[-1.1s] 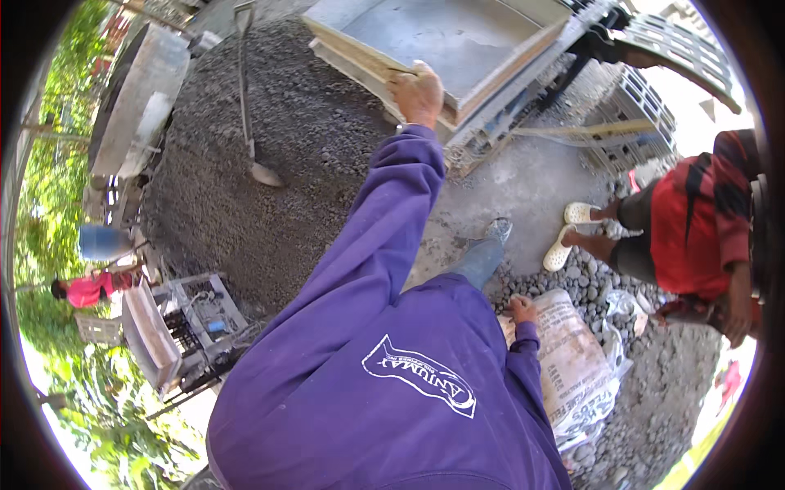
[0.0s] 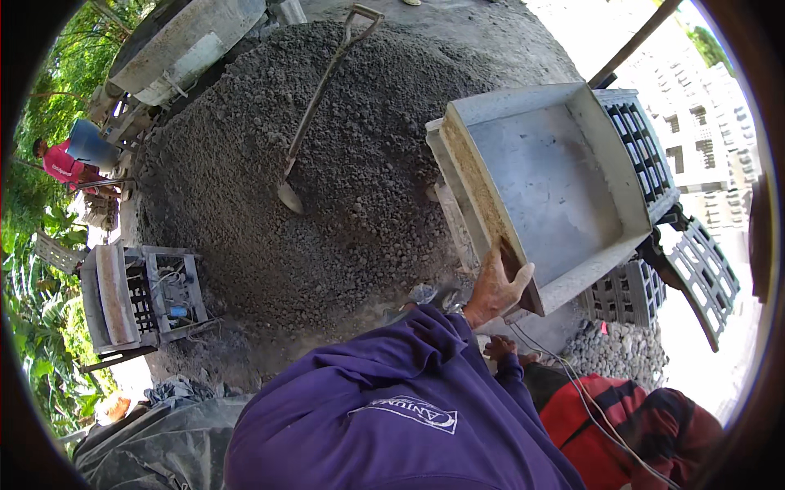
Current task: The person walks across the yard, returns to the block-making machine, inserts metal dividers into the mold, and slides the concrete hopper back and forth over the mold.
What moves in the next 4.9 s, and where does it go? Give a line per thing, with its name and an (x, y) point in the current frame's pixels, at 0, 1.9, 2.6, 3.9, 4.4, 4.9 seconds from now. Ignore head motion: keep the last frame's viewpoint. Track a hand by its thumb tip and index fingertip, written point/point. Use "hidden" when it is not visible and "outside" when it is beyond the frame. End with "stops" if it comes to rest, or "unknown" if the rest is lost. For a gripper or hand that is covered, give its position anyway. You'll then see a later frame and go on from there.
metal concrete hopper tray: (546, 194) (578, 185) (578, 185) (578, 185) (578, 185) hidden
left hand: (527, 264)/(498, 235) (463, 319)/(455, 313) (522, 308)/(515, 306) (611, 314)/(607, 316) (659, 327)/(655, 329) (669, 294)/(667, 295)
right hand: (493, 334)/(491, 334) (547, 369)/(546, 362) (557, 370)/(553, 369) (569, 392)/(568, 390) (594, 396)/(589, 396) (636, 376)/(630, 377)

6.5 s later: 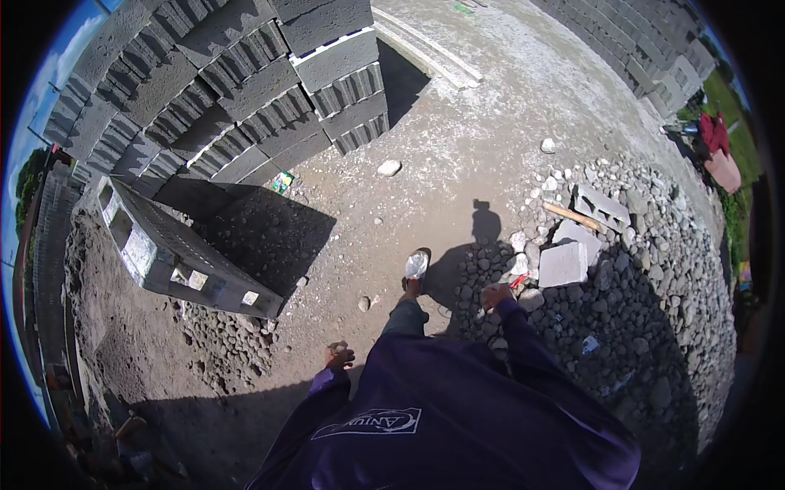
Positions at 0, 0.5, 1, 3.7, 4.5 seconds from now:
left hand: (347, 343)/(348, 344) (405, 146)/(403, 152) (446, 115)/(447, 121) (461, 2)/(462, 6) outside/(457, 4)
right hand: (482, 289)/(483, 291) (499, 266)/(503, 266) (554, 105)/(554, 108) (500, 3)/(501, 5) outside

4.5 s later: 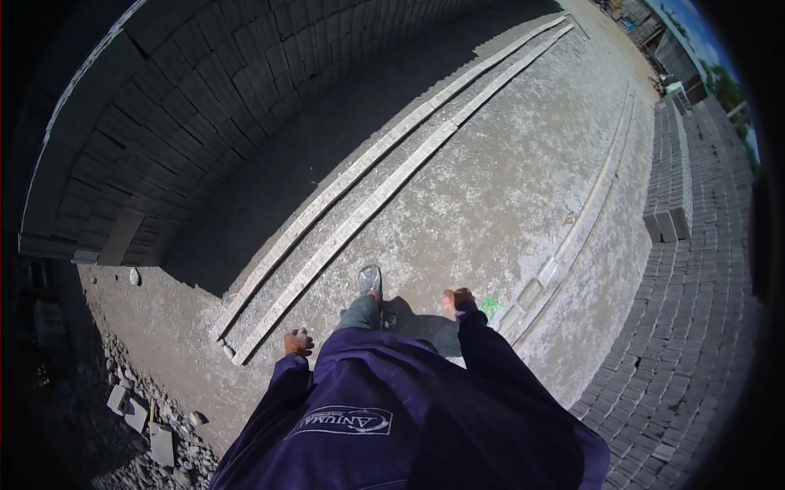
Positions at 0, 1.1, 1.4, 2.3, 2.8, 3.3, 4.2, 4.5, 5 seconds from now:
left hand: (303, 331)/(301, 330) (334, 255)/(334, 259) (358, 235)/(359, 242) (349, 288)/(354, 293) (334, 306)/(341, 310) (358, 317)/(365, 319) (332, 302)/(337, 303) (318, 352)/(322, 351) (327, 366)/(332, 364)
right hand: (441, 294)/(442, 296) (472, 238)/(472, 243) (467, 190)/(472, 193) (421, 207)/(423, 205) (423, 215)/(430, 210) (425, 199)/(427, 202) (452, 213)/(456, 215) (426, 210)/(431, 212) (370, 219)/(376, 218)

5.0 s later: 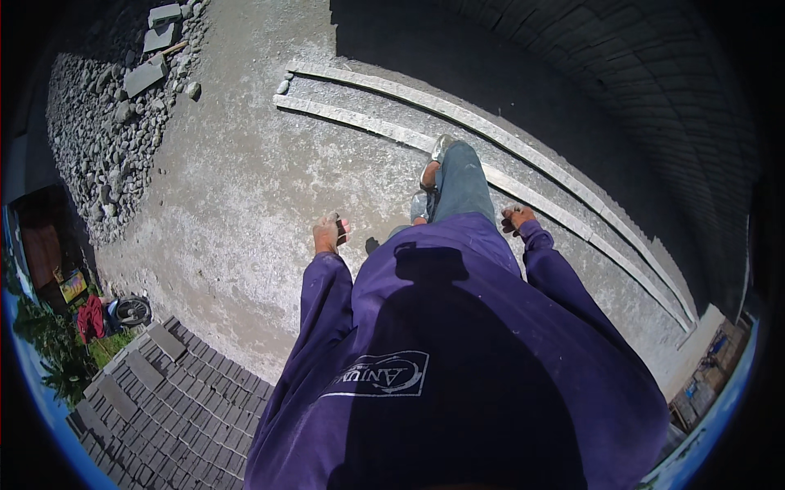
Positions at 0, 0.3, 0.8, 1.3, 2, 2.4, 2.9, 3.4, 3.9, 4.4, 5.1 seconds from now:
left hand: (335, 218)/(338, 219) (326, 234)/(331, 235) (222, 209)/(229, 209) (193, 151)/(200, 153) (228, 185)/(235, 188) (287, 110)/(288, 116) (291, 92)/(290, 97) (322, 92)/(320, 98) (251, 155)/(252, 159) (197, 151)/(202, 154) (184, 171)/(190, 173)
right hand: (505, 209)/(505, 212) (491, 170)/(490, 173) (400, 128)/(403, 133) (351, 157)/(353, 162) (386, 154)/(387, 157) (491, 220)/(488, 224) (458, 190)/(454, 191) (493, 222)/(490, 227) (432, 199)/(431, 205) (363, 125)/(366, 128) (317, 122)/(321, 125)

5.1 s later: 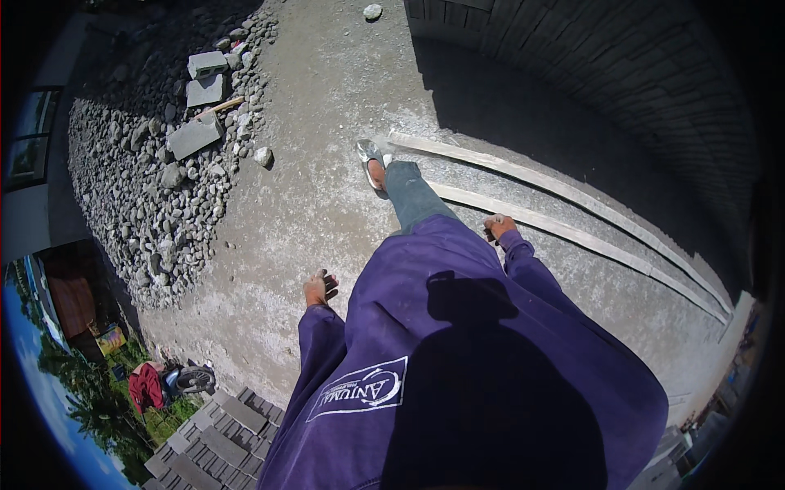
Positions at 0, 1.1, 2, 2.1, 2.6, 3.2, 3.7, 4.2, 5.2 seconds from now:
left hand: (323, 270)/(328, 270) (546, 234)/(541, 234) (636, 232)/(630, 232) (640, 233)/(635, 234) (664, 250)/(656, 248) (674, 247)/(667, 245) (651, 273)/(644, 273) (677, 259)/(671, 259) (684, 271)/(679, 273)
right hand: (490, 224)/(490, 225) (572, 346)/(569, 349) (591, 358)/(593, 349) (596, 358)/(597, 349) (632, 370)/(628, 371) (636, 353)/(630, 353) (653, 357)/(649, 357) (599, 410)/(595, 412) (677, 353)/(673, 353)

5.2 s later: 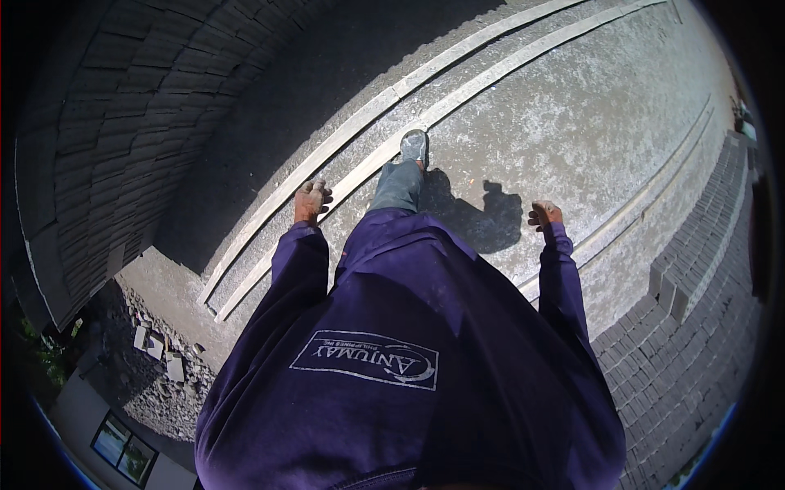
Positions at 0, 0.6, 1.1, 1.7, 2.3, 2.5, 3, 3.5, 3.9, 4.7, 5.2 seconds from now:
left hand: (321, 181)/(325, 185) (445, 83)/(446, 91) (463, 135)/(460, 142) (472, 85)/(467, 95) (462, 189)/(459, 194) (477, 153)/(472, 160) (556, 26)/(555, 34) (596, 46)/(590, 53) (599, 53)/(591, 58) (620, 18)/(614, 20) (586, 24)/(580, 27)
right hand: (535, 203)/(534, 204) (541, 246)/(542, 245) (618, 165)/(614, 170) (606, 207)/(604, 211) (593, 65)/(588, 66) (613, 89)/(610, 92) (630, 133)/(627, 138) (661, 129)/(657, 133) (651, 110)/(647, 115) (655, 182)/(653, 185) (652, 46)/(647, 47)

